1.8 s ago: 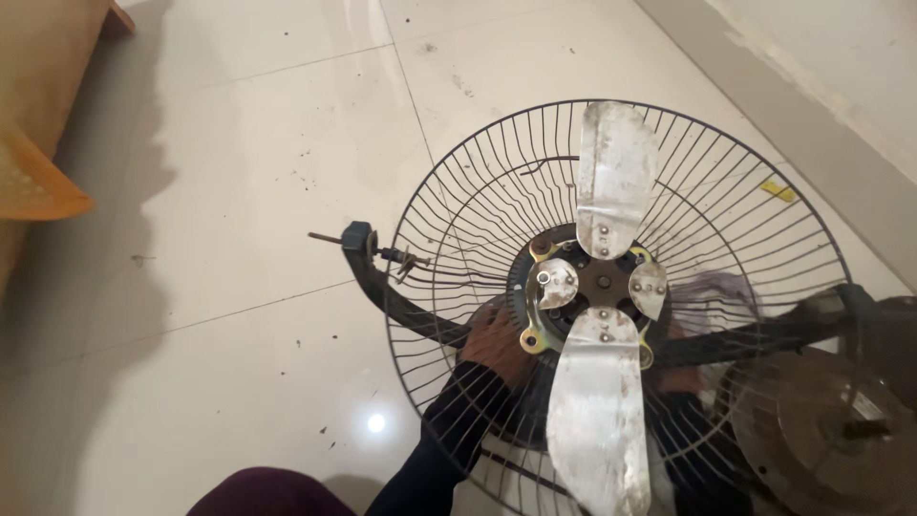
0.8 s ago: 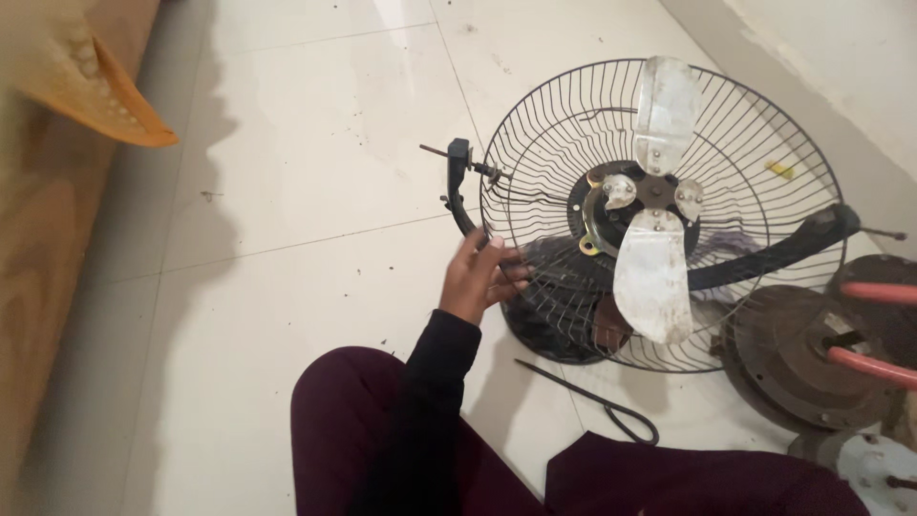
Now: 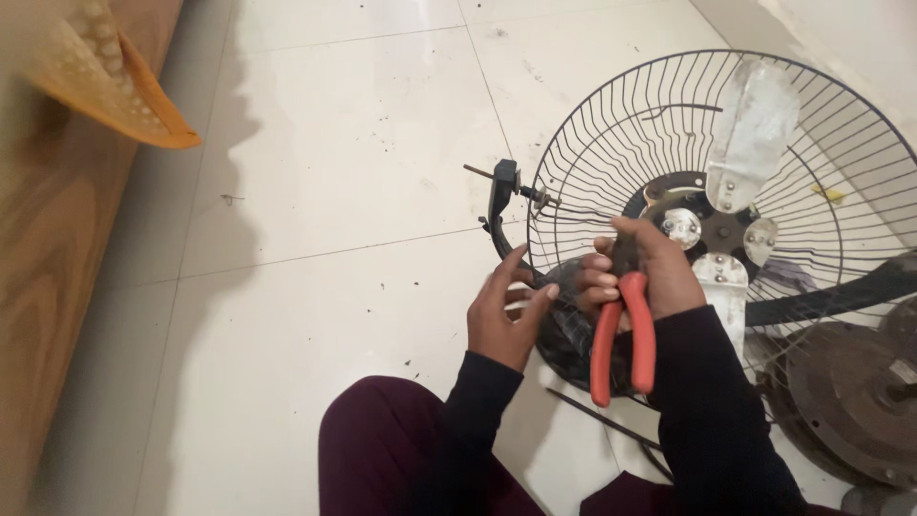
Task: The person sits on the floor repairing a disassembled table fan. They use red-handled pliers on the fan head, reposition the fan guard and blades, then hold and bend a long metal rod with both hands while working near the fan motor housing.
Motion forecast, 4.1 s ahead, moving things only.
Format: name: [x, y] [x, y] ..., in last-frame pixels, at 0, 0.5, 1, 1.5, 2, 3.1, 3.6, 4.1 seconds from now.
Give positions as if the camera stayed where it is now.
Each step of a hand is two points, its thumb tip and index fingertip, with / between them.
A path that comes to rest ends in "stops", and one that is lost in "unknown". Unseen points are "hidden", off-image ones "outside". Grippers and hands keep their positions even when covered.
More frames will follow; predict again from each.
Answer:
red-handled pliers: [626, 301] [600, 281] [603, 272] [608, 273] [593, 272] [599, 301] [613, 275] [694, 260]
left hand: [552, 290]/[524, 248] [581, 328]/[591, 322] [575, 322]/[601, 315] [563, 281]/[534, 243] [564, 294]/[541, 238] [563, 280]/[541, 234] stops
right hand: [619, 222]/[607, 246] [588, 222]/[585, 221] [592, 292]/[582, 278] [619, 258]/[587, 257] [592, 294]/[580, 268] [587, 312]/[583, 315] [619, 323]/[598, 297] [657, 333]/[654, 247]

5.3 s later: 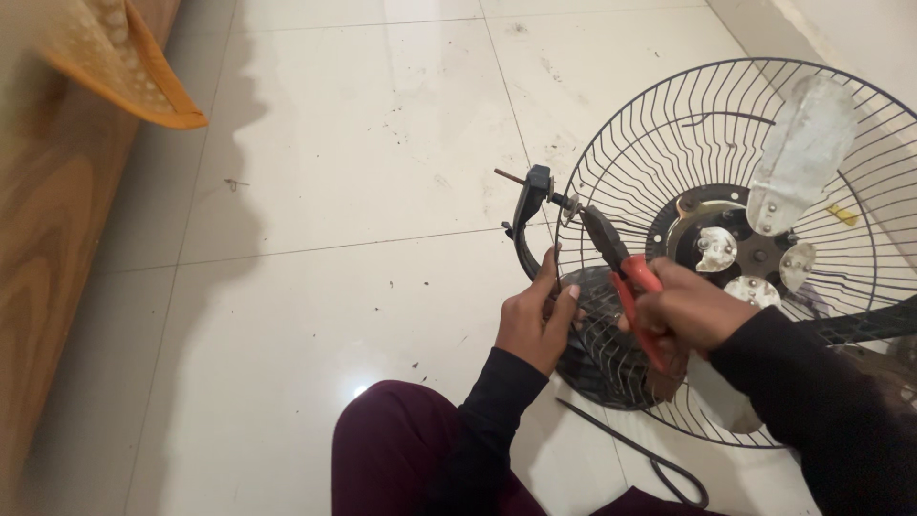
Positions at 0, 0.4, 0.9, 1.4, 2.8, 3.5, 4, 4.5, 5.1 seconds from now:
red-handled pliers: [629, 272] [634, 266] [638, 281] [630, 280] [661, 247] [658, 250] [683, 236] [617, 147] [564, 128]
table fan with wire guard and metal blades: [745, 261] [746, 260] [745, 261] [747, 263] [737, 263] [737, 266] [733, 263] [714, 245] [730, 244]
right hand: [642, 313]/[632, 282] [630, 287]/[631, 301] [646, 296]/[633, 301] [631, 315]/[615, 293] [679, 294]/[646, 255] [665, 284]/[663, 265] [687, 284]/[676, 271] [619, 177]/[611, 172] [596, 146]/[588, 131]

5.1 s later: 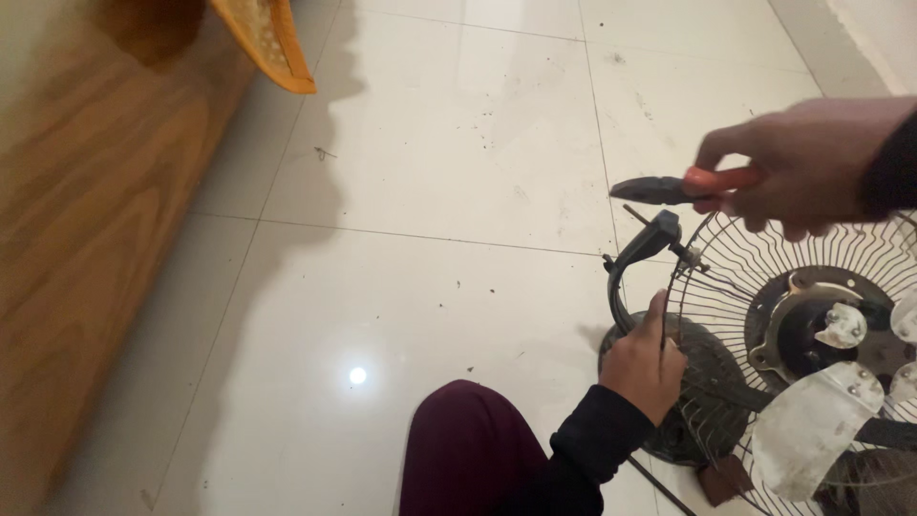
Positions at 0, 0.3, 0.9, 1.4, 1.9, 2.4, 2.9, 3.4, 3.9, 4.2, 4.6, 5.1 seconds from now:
red-handled pliers: [693, 186] [622, 166] [639, 185] [610, 146] [592, 128] [644, 211] [632, 205] [622, 207] [582, 169] [620, 222] [618, 228] [616, 237]
table fan with wire guard and metal blades: [845, 341] [835, 344] [830, 340] [839, 341] [846, 342] [840, 338] [842, 344] [829, 341] [821, 350] [813, 352] [816, 361] [819, 360]
left hand: [673, 348]/[654, 290] [675, 348]/[654, 289] [677, 349]/[653, 289] [680, 347]/[658, 293] [679, 347]/[657, 293] [677, 350]/[654, 293] [679, 348]/[657, 297] [676, 351]/[655, 301] [674, 355]/[657, 309] [674, 365]/[654, 315] stops
right hand: [728, 212]/[716, 193] [660, 187]/[641, 170] [665, 178]/[652, 169] [642, 156]/[644, 154] [626, 159]/[633, 159] [662, 208]/[653, 196] [671, 207]/[652, 192] [649, 207]/[626, 191] [641, 182]/[619, 165] [640, 237]/[652, 220] [655, 222]/[681, 211] [637, 237]/[657, 226]

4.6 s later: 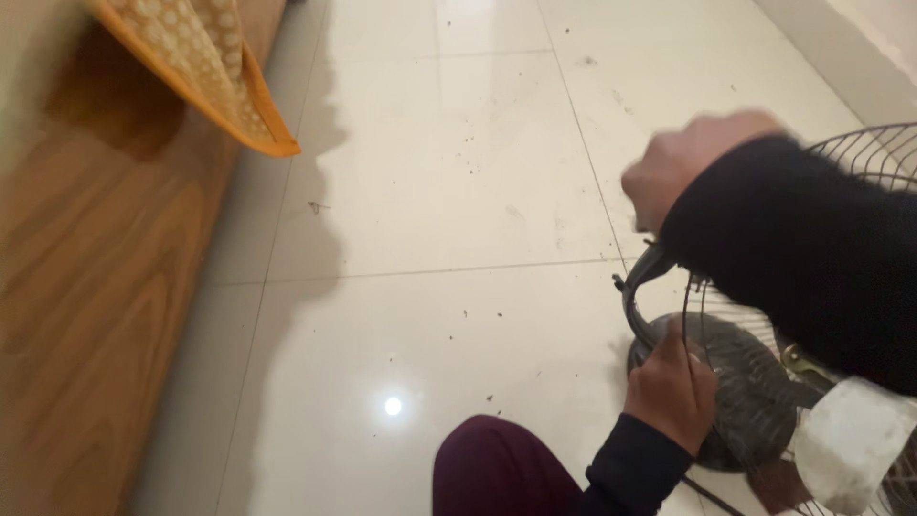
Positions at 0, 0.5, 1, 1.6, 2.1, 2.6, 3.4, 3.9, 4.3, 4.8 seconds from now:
red-handled pliers: [618, 235] [617, 244] [595, 192] [655, 236] [670, 243] [680, 225] [665, 221] [687, 235] [635, 201] [687, 246]
table fan with wire guard and metal blades: [845, 335] [847, 333] [852, 333] [858, 339] [855, 340] [859, 339] [873, 340] [880, 343] [884, 344] [892, 345]
left hand: [697, 361]/[675, 313] [701, 361]/[678, 311] [706, 359]/[688, 316] [718, 369]/[692, 321] [728, 368]/[695, 319] [742, 370]/[700, 318] [750, 374]/[703, 319] [750, 374]/[703, 320] [749, 374]/[705, 321] [741, 376]/[705, 321]
right hand: [653, 224]/[677, 210] [638, 242]/[656, 226] [638, 214]/[649, 192] [671, 236]/[692, 219] [702, 237]/[691, 223] [711, 213]/[688, 204] [713, 213]/[694, 209] [723, 206]/[698, 209] [695, 209]/[682, 202] [695, 240]/[706, 227]

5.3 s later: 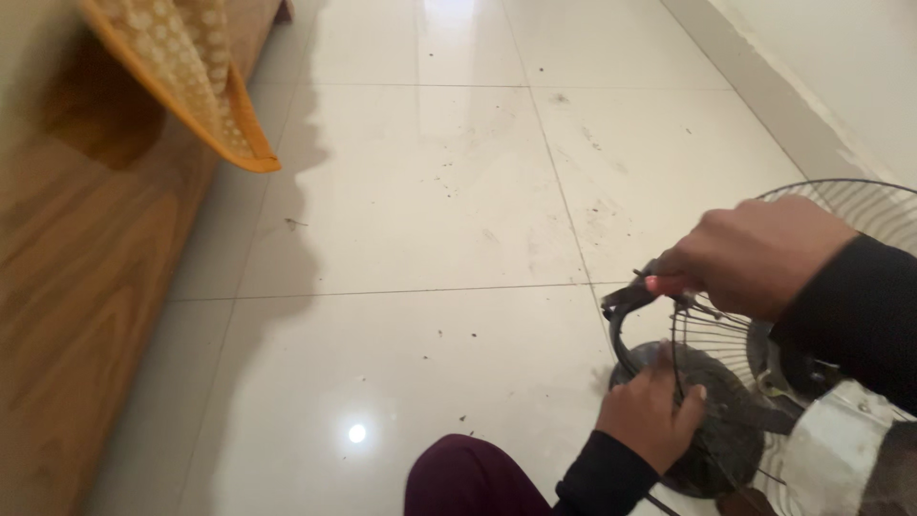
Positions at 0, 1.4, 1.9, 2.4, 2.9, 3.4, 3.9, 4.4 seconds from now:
red-handled pliers: [653, 287] [771, 502] outside outside [714, 465] outside outside outside
table fan with wire guard and metal blades: [825, 367] [832, 373] [836, 374] [844, 375] [846, 374] [847, 370] [833, 373] [838, 371]
left hand: [700, 394]/[660, 344] [642, 329]/[597, 261] [647, 327]/[602, 261] [652, 332]/[596, 258] [649, 332]/[602, 260] [656, 331]/[611, 257] [636, 331]/[605, 266] [645, 328]/[594, 256]
right hand: [676, 291]/[673, 277] [710, 478]/[716, 470] [767, 514]/[778, 507] outside [689, 487]/[687, 452] outside outside [892, 513]/[894, 477]

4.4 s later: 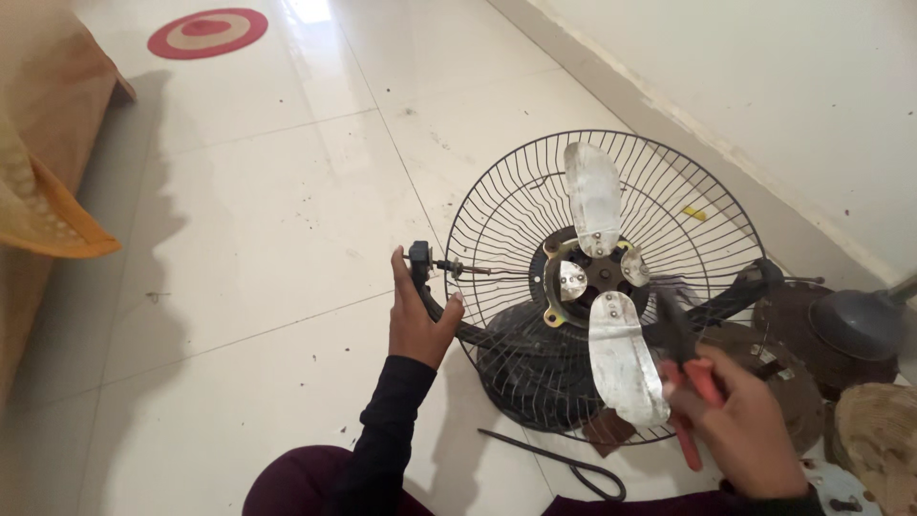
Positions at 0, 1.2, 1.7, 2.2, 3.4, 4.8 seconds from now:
red-handled pliers: [688, 370] [663, 333] [663, 333] [663, 333] [645, 340] [640, 329]
right hand: [672, 391]/[676, 361] [764, 337]/[772, 328] [758, 312]/[773, 314] [716, 326]/[741, 332] [642, 340]/[663, 354] [626, 354]/[661, 331]

